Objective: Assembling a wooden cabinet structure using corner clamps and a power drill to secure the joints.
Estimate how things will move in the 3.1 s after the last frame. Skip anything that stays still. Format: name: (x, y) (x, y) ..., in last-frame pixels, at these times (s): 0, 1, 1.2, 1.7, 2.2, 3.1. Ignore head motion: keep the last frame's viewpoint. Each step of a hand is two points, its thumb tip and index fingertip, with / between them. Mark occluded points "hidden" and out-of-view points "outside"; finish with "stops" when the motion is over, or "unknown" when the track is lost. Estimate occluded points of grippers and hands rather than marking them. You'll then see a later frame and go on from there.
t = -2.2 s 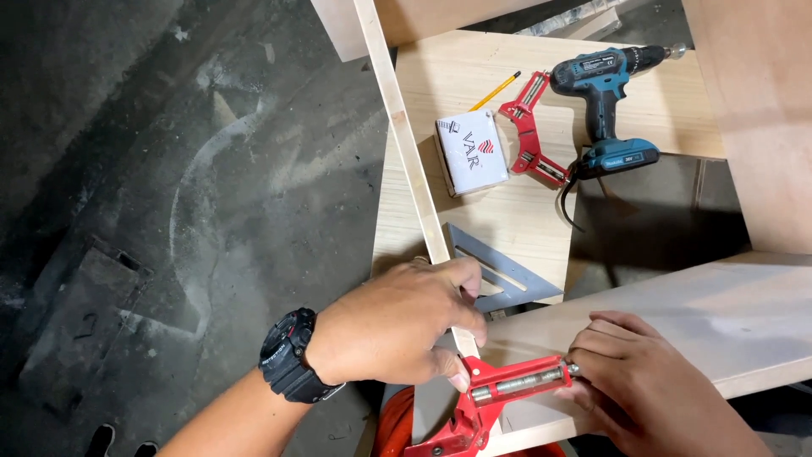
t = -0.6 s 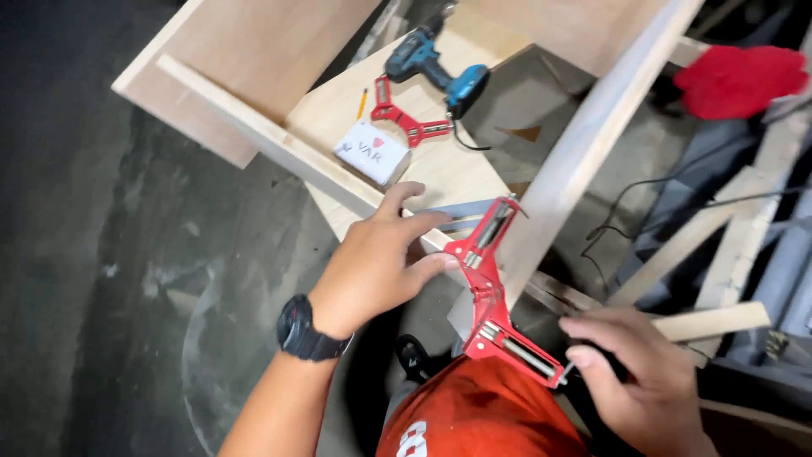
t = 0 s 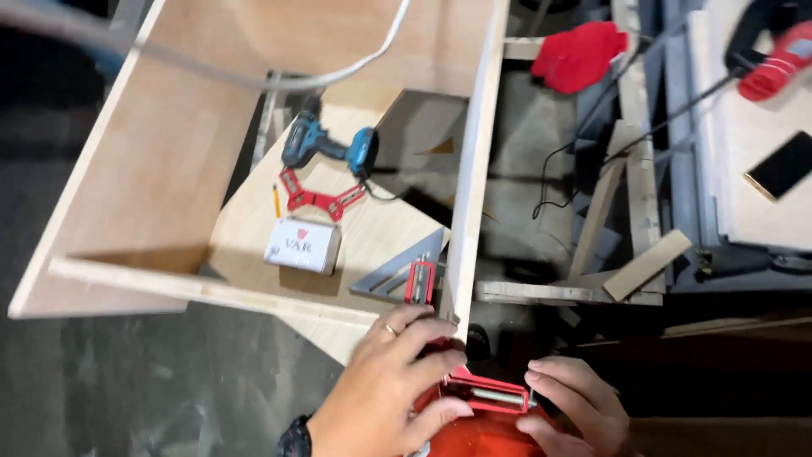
red corner clamp: (454, 371) (454, 375) (452, 376) (448, 383) (436, 341) (436, 341)
left hand: (470, 402)/(462, 359) (406, 365)/(466, 368) (402, 371)/(461, 371) (395, 385)/(456, 377) (353, 324)/(331, 307) (353, 319)/(336, 296)
right hand: (524, 423)/(534, 378) (537, 364)/(527, 377) (537, 366)/(525, 378) (550, 376)/(526, 378) (501, 350)/(494, 329) (464, 342)/(447, 327)

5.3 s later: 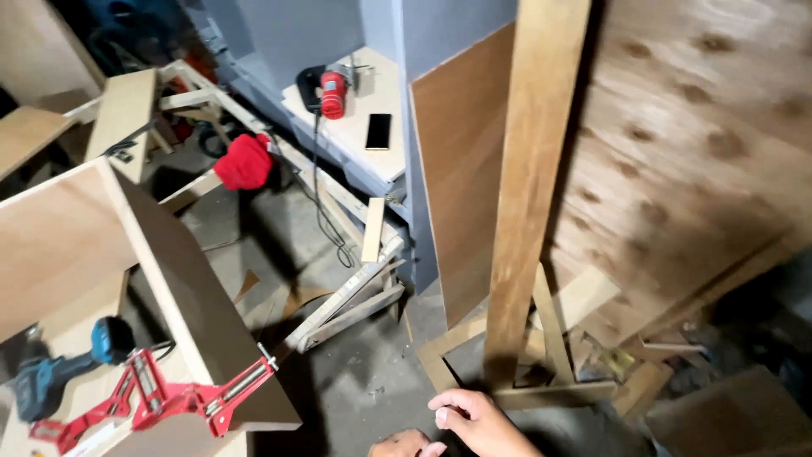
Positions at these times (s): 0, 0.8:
left hand: (437, 439)/outside (417, 399)/(409, 432)

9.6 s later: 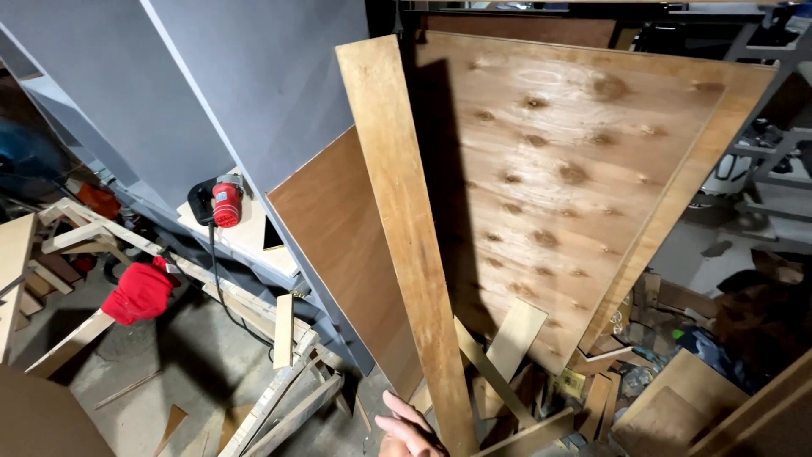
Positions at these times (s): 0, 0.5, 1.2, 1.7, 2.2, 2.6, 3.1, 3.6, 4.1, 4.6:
right hand: (424, 450)/(377, 422) (431, 412)/(412, 391) (437, 412)/(414, 395) (453, 420)/(385, 416) (465, 354)/(418, 360) (464, 361)/(419, 375) (474, 359)/(428, 378) (467, 361)/(412, 376) (456, 371)/(395, 379) (418, 437)/(383, 413)

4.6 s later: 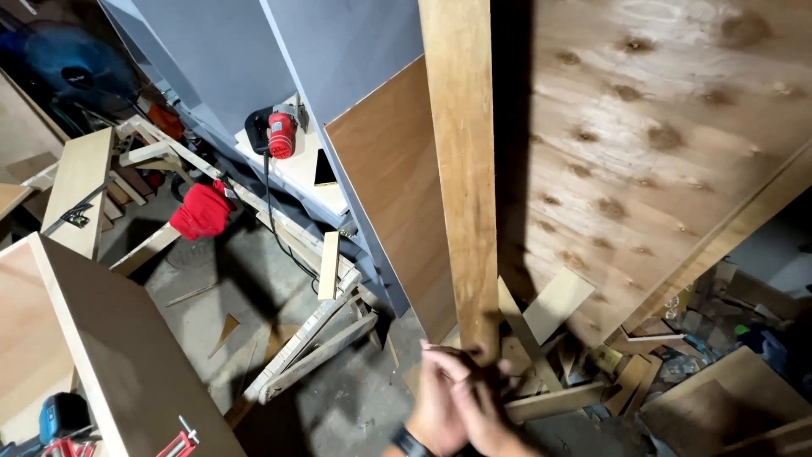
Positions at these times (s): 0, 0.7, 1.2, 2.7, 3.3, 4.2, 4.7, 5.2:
red corner clamp: (171, 447) (171, 447) (171, 447) (171, 447) (171, 447) outside outside outside
left hand: (430, 340)/(480, 350) (375, 400)/(404, 403) outside unknown
right hand: (461, 381)/(425, 352) (408, 385)/(402, 374) (279, 428)/(277, 438) (62, 387)/(55, 390) (37, 407)/(33, 415) (29, 449)/outside (26, 427)/(25, 456) (27, 426)/(41, 446)

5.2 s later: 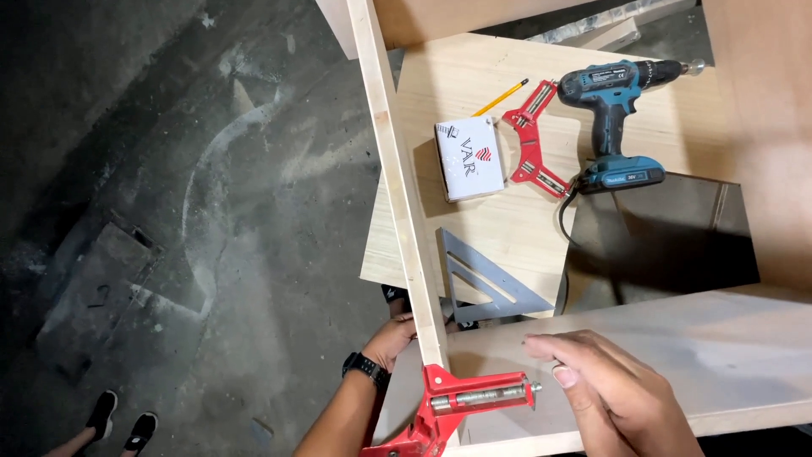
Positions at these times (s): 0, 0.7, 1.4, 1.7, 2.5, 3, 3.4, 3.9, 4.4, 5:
red corner clamp: (530, 140) (530, 140) (530, 140) (530, 140) (530, 140) (530, 140) (530, 140) (520, 133) (514, 123) (564, 120)
left hand: (433, 318)/(442, 320) (438, 318)/(453, 328) (442, 327)/(454, 329) (441, 325)/(451, 327) (436, 324)/(433, 315) (425, 326)/(425, 322) (415, 340)/(416, 339) (388, 333)/(398, 345) (379, 336)/(389, 335) (396, 283)/(409, 273)
right hand: (564, 371)/(529, 348) (554, 376)/(530, 350) (547, 380)/(527, 351) (545, 380)/(524, 350) (540, 383)/(523, 348) (569, 386)/(549, 353) (619, 370)/(597, 332) (544, 189)/(538, 180) (531, 184)/(522, 156) (591, 245)/(570, 154)

